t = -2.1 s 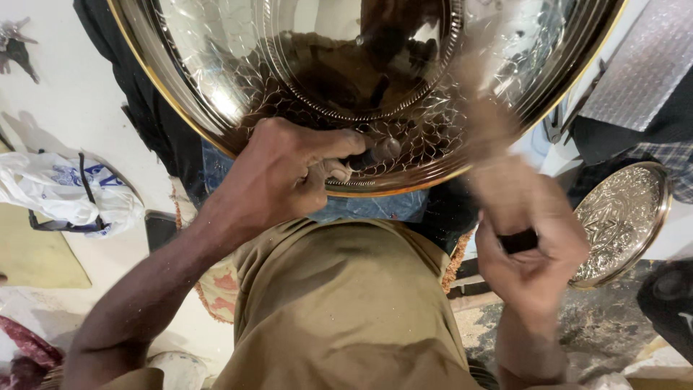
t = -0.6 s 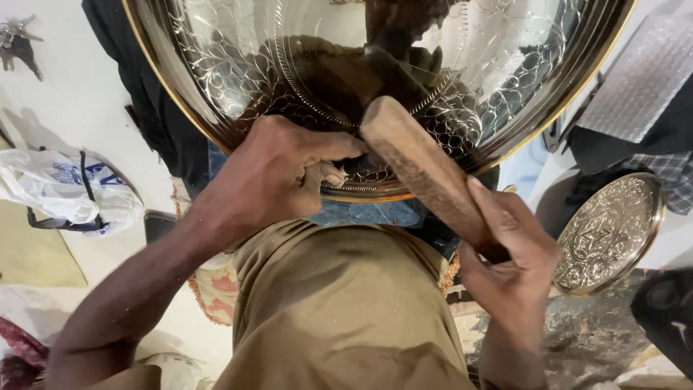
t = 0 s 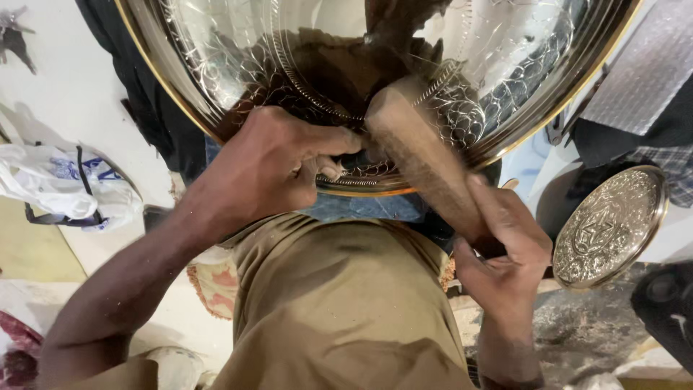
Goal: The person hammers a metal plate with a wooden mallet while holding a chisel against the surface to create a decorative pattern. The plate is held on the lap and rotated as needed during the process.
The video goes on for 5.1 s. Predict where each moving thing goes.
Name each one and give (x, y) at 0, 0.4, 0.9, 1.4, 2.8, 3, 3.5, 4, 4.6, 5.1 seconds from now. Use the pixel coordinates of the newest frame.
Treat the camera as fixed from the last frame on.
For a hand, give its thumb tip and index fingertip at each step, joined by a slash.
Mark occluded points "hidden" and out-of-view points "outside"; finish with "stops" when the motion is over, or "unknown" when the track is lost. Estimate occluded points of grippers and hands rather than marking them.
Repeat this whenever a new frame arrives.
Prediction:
wooden mallet stick: (429, 163) (423, 168) (527, 155) (425, 182) (456, 191) (428, 195) (419, 191) (473, 200) (420, 191) (435, 191)
small metal chisel: (355, 159) (353, 160) (351, 155) (343, 155) (341, 157) (344, 153) (338, 155) (332, 154) (333, 149) (329, 154)
left hand: (288, 175)/(341, 152) (297, 172)/(345, 148) (292, 162)/(343, 144) (295, 160)/(345, 138) (289, 149)/(330, 146) (288, 147)/(328, 138) (281, 146)/(329, 135) (284, 152)/(320, 138) (271, 143)/(312, 130) (280, 146)/(320, 127)
right hand: (459, 222)/(479, 192) (456, 235)/(481, 189) (453, 226)/(478, 181) (449, 247)/(468, 196) (443, 249)/(465, 201) (440, 255)/(461, 201) (442, 251)/(463, 202) (443, 243)/(463, 205) (435, 248)/(457, 197) (438, 244)/(465, 202)

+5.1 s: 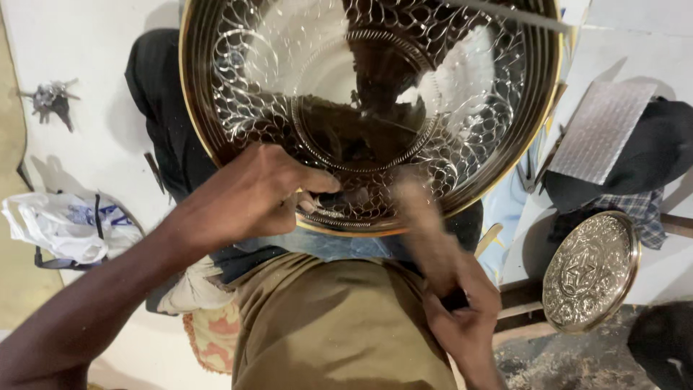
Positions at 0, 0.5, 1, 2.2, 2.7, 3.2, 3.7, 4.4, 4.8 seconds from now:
large engraved metal plate: (366, 100) (366, 100) (366, 100) (366, 100) (366, 100) (369, 84) (362, 85) (354, 84) (354, 84)
wooden mallet stick: (428, 233) (420, 236) (433, 238) (458, 234) (412, 229) (524, 202) (632, 37) (502, 231) (425, 151)
small metal chisel: (334, 199) (332, 195) (333, 191) (330, 185) (330, 182) (263, 150) (372, 169) (396, 194) (395, 195)
left hand: (291, 193)/(326, 176) (274, 197)/(325, 173) (284, 193)/(325, 171) (285, 201)/(324, 170) (284, 198)/(324, 165) (284, 181)/(287, 161) (359, 200)/(375, 160) (364, 209)/(401, 182) (364, 210)/(394, 180)
right hand: (434, 283)/(456, 242) (427, 285)/(444, 236) (426, 284)/(450, 237) (430, 281)/(453, 234) (430, 273)/(454, 237) (435, 221)/(486, 200) (533, 128)/(592, 86) (438, 280)/(461, 241) (492, 243)/(493, 175)

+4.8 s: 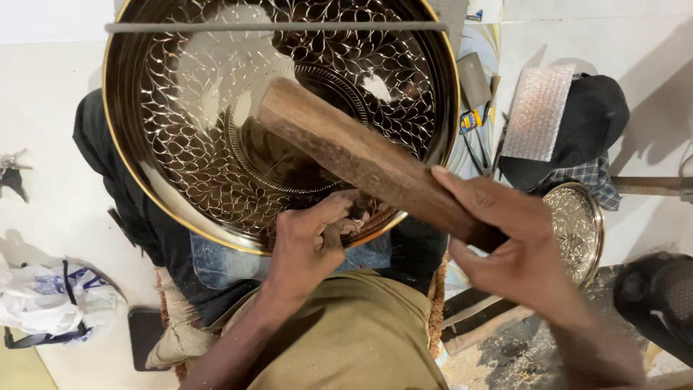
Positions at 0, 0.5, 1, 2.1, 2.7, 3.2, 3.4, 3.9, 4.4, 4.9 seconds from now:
wooden mallet stick: (374, 163) (393, 144) (360, 188) (347, 166) (360, 187) (382, 143) (359, 155) (342, 169) (345, 170) (355, 191)
small metal chisel: (357, 208) (357, 208) (353, 219) (343, 213) (343, 214) (339, 206) (337, 207) (333, 215) (326, 212) (325, 218)
left hand: (331, 228)/(353, 194) (330, 230)/(355, 194) (328, 236)/(346, 205) (318, 234)/(337, 201) (322, 236)/(339, 202) (311, 228)/(336, 200) (317, 227)/(330, 199) (308, 237)/(330, 204) (298, 231)/(323, 204) (298, 246)/(305, 232)
right hand: (452, 237)/(437, 175) (484, 230)/(448, 181) (466, 230)/(430, 179) (444, 224)/(411, 156) (455, 233)/(426, 173) (440, 232)/(424, 156) (443, 235)/(417, 162) (435, 237)/(396, 174) (450, 251)/(405, 187) (442, 246)/(410, 176)

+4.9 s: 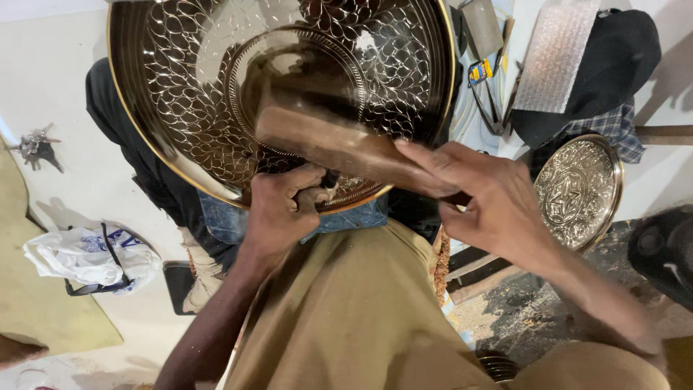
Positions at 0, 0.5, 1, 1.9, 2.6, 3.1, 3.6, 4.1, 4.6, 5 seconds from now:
wooden mallet stick: (352, 152) (369, 134) (360, 148) (368, 162) (362, 169) (378, 158) (367, 163) (360, 178) (390, 159) (362, 176)
small metal chisel: (329, 179) (334, 179) (329, 180) (327, 183) (323, 186) (324, 185) (318, 186) (317, 187) (315, 188) (311, 188)
left hand: (304, 206)/(310, 193) (307, 214)/(326, 176) (301, 200)/(328, 167) (301, 212)/(319, 171) (298, 216)/(318, 173) (296, 215)/(319, 172) (298, 214)/(317, 170) (283, 214)/(314, 178) (282, 210)/(318, 172) (281, 212)/(311, 176)
right hand: (438, 203)/(405, 135) (446, 206)/(420, 148) (424, 208)/(412, 140) (440, 214)/(425, 155) (425, 222)/(412, 160) (425, 228)/(412, 170) (411, 221)/(412, 160) (411, 229)/(407, 175) (415, 237)/(410, 181) (411, 239)/(405, 180)

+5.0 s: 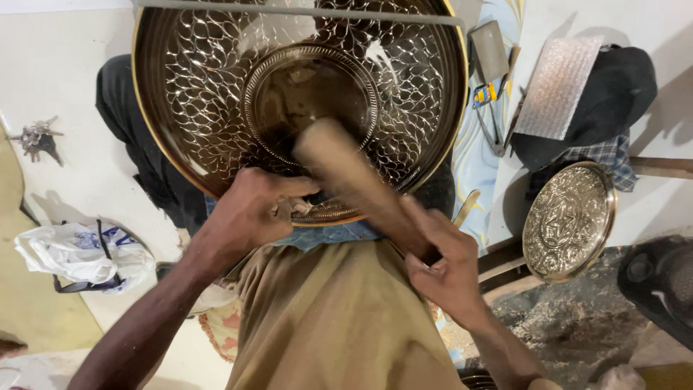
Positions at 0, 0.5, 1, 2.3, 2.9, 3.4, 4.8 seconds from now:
wooden mallet stick: (366, 190) (382, 184) (389, 189) (380, 213) (381, 221) (422, 217) (502, 88)
small metal chisel: (315, 198) (314, 196) (314, 197) (304, 193) (304, 195) (303, 194) (357, 177)
left hand: (283, 220)/(316, 186) (286, 208)/(316, 184) (292, 217)/(316, 185) (266, 201)/(306, 182) (264, 203)/(305, 192) (264, 205)/(298, 194) (337, 194)/(366, 167)
right hand: (411, 255)/(409, 196) (410, 253)/(407, 197) (413, 259)/(407, 205) (413, 270)/(414, 216) (418, 273)/(422, 221) (417, 273)/(418, 224) (437, 165)/(449, 165)

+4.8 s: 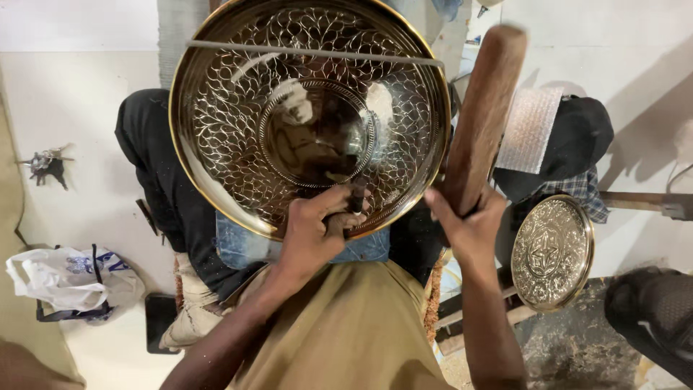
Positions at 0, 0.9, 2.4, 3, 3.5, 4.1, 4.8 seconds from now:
wooden mallet stick: (483, 125) (401, 200) (385, 148) (359, 171) (363, 170) (396, 163) (380, 199)
small metal chisel: (356, 202) (355, 219) (345, 211) (342, 214) (345, 213) (345, 211) (337, 218)
left hand: (337, 217)/(365, 192) (332, 225)/(355, 207) (323, 226)/(341, 198) (318, 230)/(337, 202) (321, 231)/(339, 204) (319, 230)/(335, 200) (312, 234)/(334, 206)
right hand: (430, 192)/(440, 192) (475, 243)/(449, 193) (445, 228)/(422, 181) (434, 229)/(413, 170) (438, 234)/(407, 183) (445, 244)/(422, 183) (439, 247)/(426, 186)

